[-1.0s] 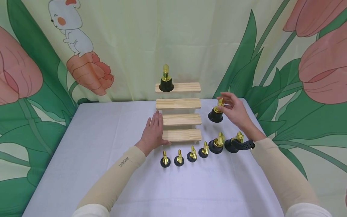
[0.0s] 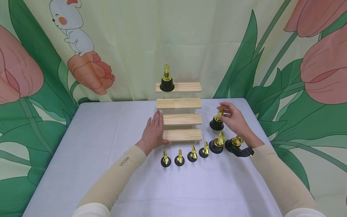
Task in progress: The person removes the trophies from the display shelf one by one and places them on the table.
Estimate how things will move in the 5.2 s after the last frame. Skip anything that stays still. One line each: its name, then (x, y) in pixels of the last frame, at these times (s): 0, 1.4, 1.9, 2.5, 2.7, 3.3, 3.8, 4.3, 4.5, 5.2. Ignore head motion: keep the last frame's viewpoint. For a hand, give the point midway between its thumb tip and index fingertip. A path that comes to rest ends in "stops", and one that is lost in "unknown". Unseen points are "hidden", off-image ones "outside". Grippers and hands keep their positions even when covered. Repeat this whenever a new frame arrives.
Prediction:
gold trophy with black base: (217, 122) (229, 125) stops
right hand: (221, 110) (233, 114) (234, 115) (235, 116) (236, 115) (236, 108) (231, 99) (223, 91) (219, 89) (205, 82)

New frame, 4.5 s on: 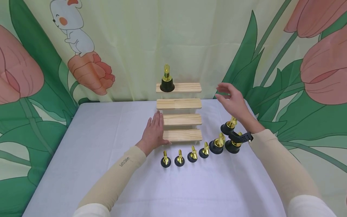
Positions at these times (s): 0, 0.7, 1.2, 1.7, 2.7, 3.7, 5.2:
gold trophy with black base: (167, 81) (167, 81) (167, 81) (167, 81) (167, 81) (167, 82) (180, 84)
right hand: (219, 89) (205, 83) (196, 79) (186, 75) (168, 68) (166, 67) (181, 68)

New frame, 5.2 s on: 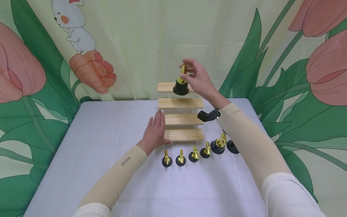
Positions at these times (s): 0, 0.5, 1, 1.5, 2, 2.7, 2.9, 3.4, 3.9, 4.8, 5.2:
gold trophy with black base: (182, 84) (188, 85) (195, 90) (200, 93) (204, 97) (212, 103) (213, 105) (215, 110) (216, 114) (216, 120) (217, 122)
right hand: (183, 67) (191, 68) (200, 73) (205, 77) (210, 81) (218, 87) (220, 90) (221, 96) (223, 99) (221, 106) (220, 109)

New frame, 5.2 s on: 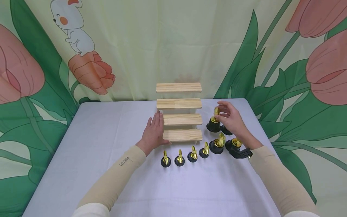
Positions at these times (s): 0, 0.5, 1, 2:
right hand: (218, 109) (217, 112) (215, 115) unknown

